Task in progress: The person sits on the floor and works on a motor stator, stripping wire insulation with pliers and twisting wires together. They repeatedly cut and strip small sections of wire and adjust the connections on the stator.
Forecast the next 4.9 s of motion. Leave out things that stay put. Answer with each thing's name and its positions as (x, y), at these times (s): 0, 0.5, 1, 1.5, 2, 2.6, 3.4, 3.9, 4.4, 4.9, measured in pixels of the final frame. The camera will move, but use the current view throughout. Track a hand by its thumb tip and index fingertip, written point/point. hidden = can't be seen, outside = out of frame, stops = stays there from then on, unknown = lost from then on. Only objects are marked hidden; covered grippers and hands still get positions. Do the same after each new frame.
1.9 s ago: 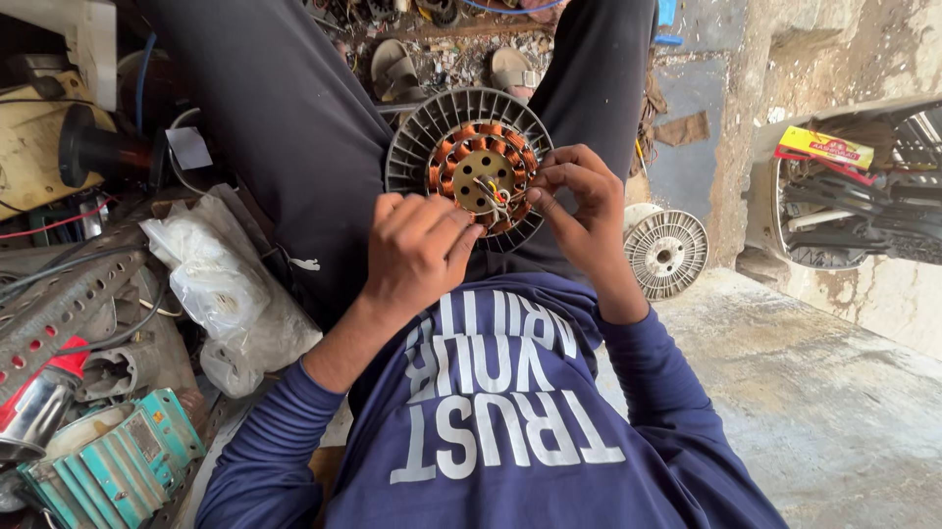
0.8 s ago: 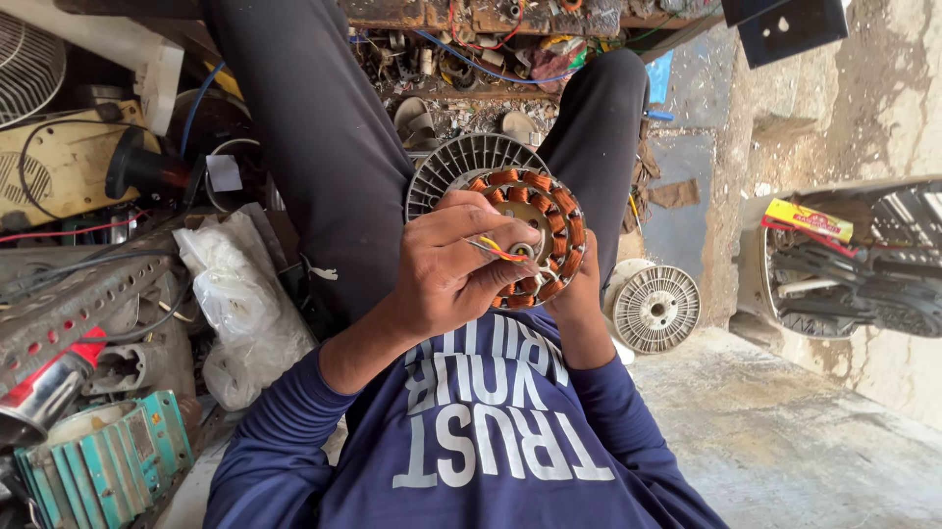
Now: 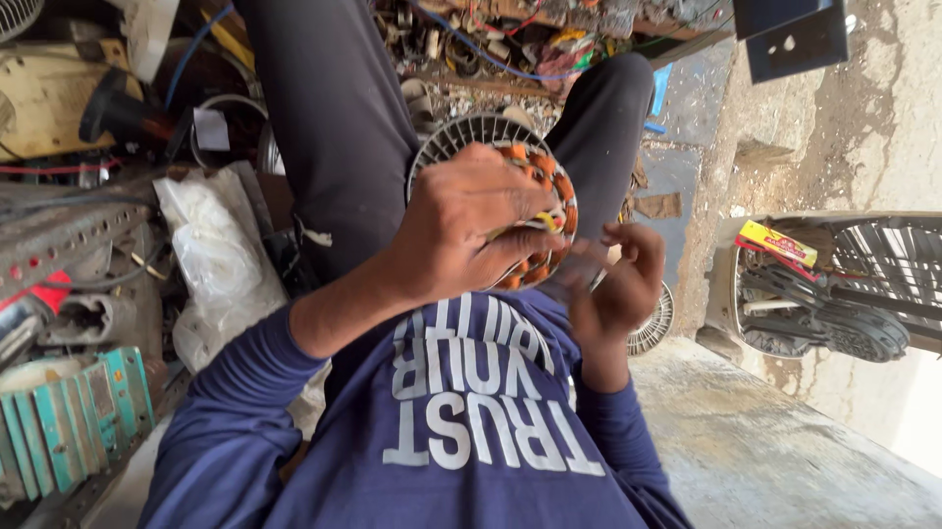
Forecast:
copper-wound motor stator with shaft and lead wires: (512, 215) (517, 217) (515, 216) (512, 215) (516, 213) (518, 216) (521, 217) (524, 218) (524, 215) (532, 225)
left hand: (563, 248)/(552, 209) (571, 246)/(566, 204) (568, 239)/(564, 204) (565, 236)/(559, 205) (569, 241)/(563, 206) (573, 246)/(563, 211) (578, 252)/(571, 209) (576, 256)/(570, 208) (574, 252)/(567, 211) (579, 264)/(571, 217)
right hand: (554, 256)/(564, 239) (570, 259)/(578, 253) (556, 250)/(572, 244) (552, 252)/(564, 247) (552, 247)/(562, 237) (552, 265)/(555, 232) (546, 272)/(544, 251) (568, 243)/(574, 218) (561, 257)/(570, 239) (516, 248)/(539, 220)

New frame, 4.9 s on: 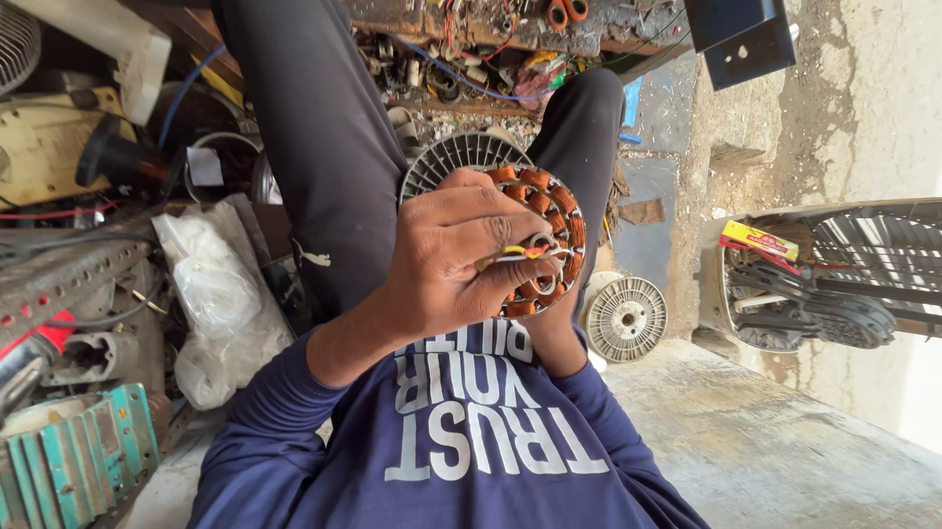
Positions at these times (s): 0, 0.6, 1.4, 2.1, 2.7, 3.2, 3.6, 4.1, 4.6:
copper-wound motor stator with shaft and lead wires: (518, 240) (483, 206) (488, 234) stops
left hand: (558, 271)/(546, 228) (505, 222)/(507, 197) (487, 148)/(471, 122) (437, 82)/(424, 79) (456, 71)/(443, 70) outside outside outside outside
right hand: (505, 263)/(524, 234) (574, 223)/(581, 215) (490, 147)/(496, 157) outside outside outside outside outside outside

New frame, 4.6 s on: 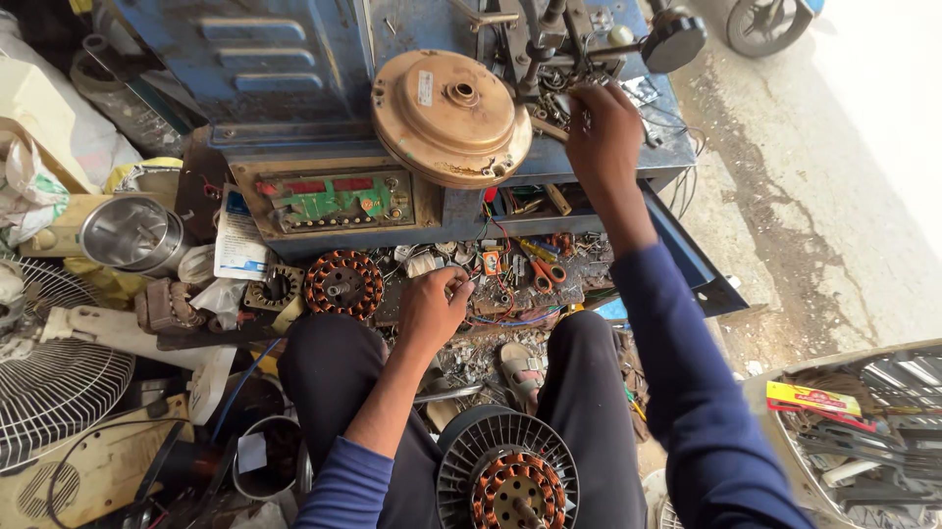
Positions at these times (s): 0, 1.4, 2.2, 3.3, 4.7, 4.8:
small white piece of insulation paper: (455, 285) hidden hidden outside outside outside
left hand: (471, 283)/(466, 285) outside outside outside outside outside
right hand: (571, 106)/(570, 109) outside outside outside outside outside

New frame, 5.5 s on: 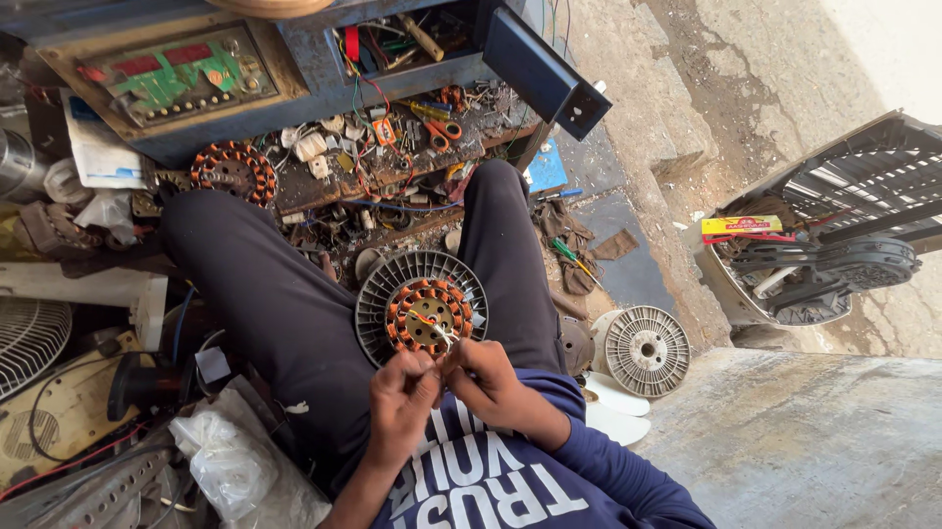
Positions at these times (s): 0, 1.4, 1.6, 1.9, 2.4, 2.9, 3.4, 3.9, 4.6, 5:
small white piece of insulation paper: (440, 367) (447, 337) (447, 341) (452, 353) (452, 358) (460, 340) (455, 348) (451, 345) (442, 343) (373, 287)
left hand: (437, 369)/(428, 380) (441, 344)/(439, 347) (438, 344)/(435, 346) (438, 350)/(434, 357) (432, 345)/(442, 350) (446, 346)/(443, 339) (444, 350)/(441, 345) (445, 358)/(442, 362) (438, 348)/(424, 360) (365, 288)/(359, 287)
right hand: (449, 367)/(451, 374) (460, 335)/(459, 333) (459, 343)/(457, 335) (461, 345)/(458, 341) (460, 342)/(453, 343) (466, 342)/(469, 344) (462, 345)/(464, 345) (458, 350)/(458, 358) (452, 340)/(454, 349) (441, 218)/(442, 209)

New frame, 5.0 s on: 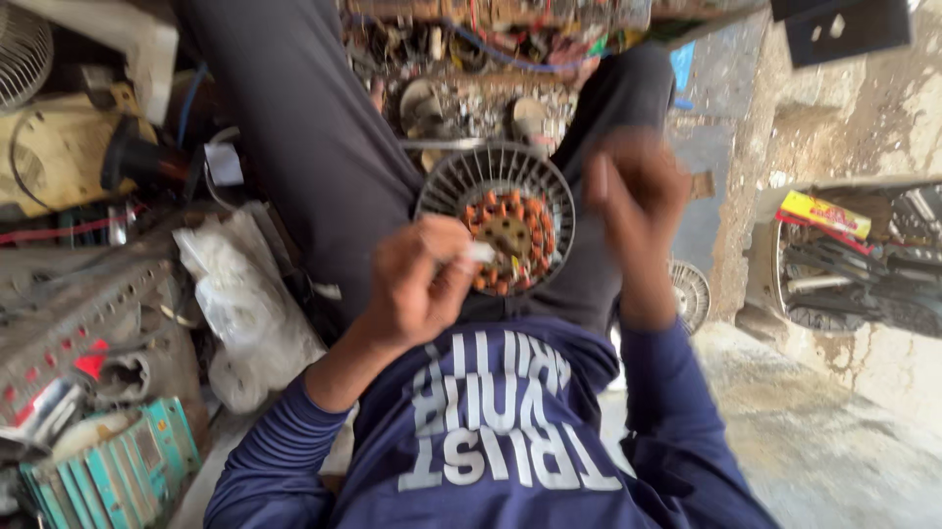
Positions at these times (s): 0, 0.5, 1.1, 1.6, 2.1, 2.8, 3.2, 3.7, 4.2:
small white piece of insulation paper: (480, 254) (413, 65) (433, 58) (440, 84) (476, 90) (530, 372) (536, 386) (543, 373) (509, 340)
orange-handled scissors: outside outside outside outside outside (619, 372) (568, 347) (573, 345) (539, 373)
left hand: (470, 251)/(463, 248) (416, 64)/(419, 68) (431, 60)/(435, 68) (425, 58)/(431, 59) (467, 100)/(466, 90) (516, 371)/(519, 370) (525, 398)/(531, 400) (533, 382)/(533, 368) (505, 348)/(506, 349)
right hand: (580, 173)/(583, 159) outside outside outside outside (610, 398)/(633, 354) (541, 387)/(567, 352) (541, 382)/(568, 351) (525, 418)/(520, 384)

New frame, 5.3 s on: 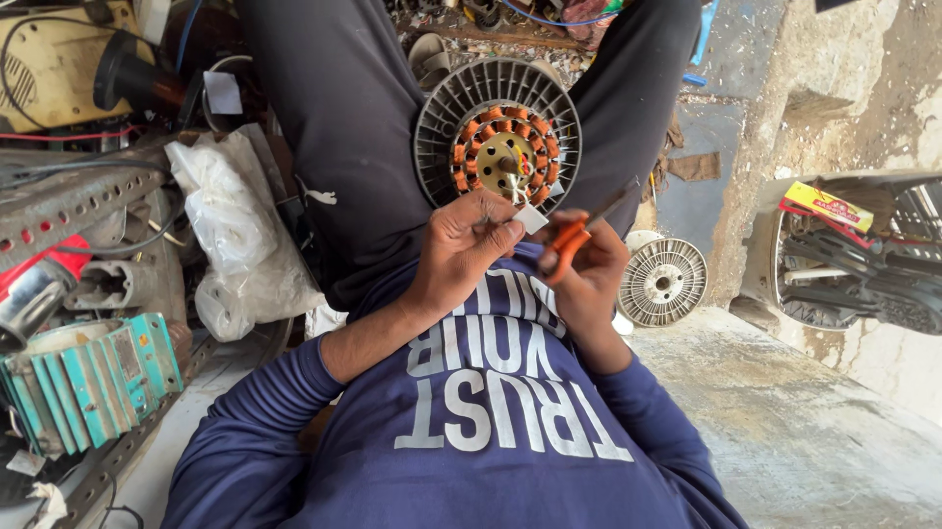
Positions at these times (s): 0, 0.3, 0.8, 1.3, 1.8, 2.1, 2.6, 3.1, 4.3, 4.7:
small white piece of insulation paper: (530, 219) (526, 218) (533, 229) (527, 203) (521, 204) (521, 204) (519, 203) (519, 206) (524, 209) (528, 208)
orange-handled scissors: (577, 235) (575, 220) (560, 221) (535, 278) (534, 274) (536, 273) (539, 277) stops
left hand: (518, 225)/(521, 226) (523, 233)/(524, 228) (518, 235)/(515, 239) (517, 206)/(522, 219) (514, 207)/(522, 223) (513, 208)/(520, 226) (509, 210)/(519, 227) (512, 211)/(519, 230) (516, 215)/(525, 231) (519, 215)/(530, 226)
right hand: (538, 255)/(554, 220) (542, 228)/(563, 200) (546, 240)/(553, 200) (528, 306)/(519, 274) (519, 302)/(515, 274) (522, 298)/(519, 273) (527, 304)/(521, 279) stops

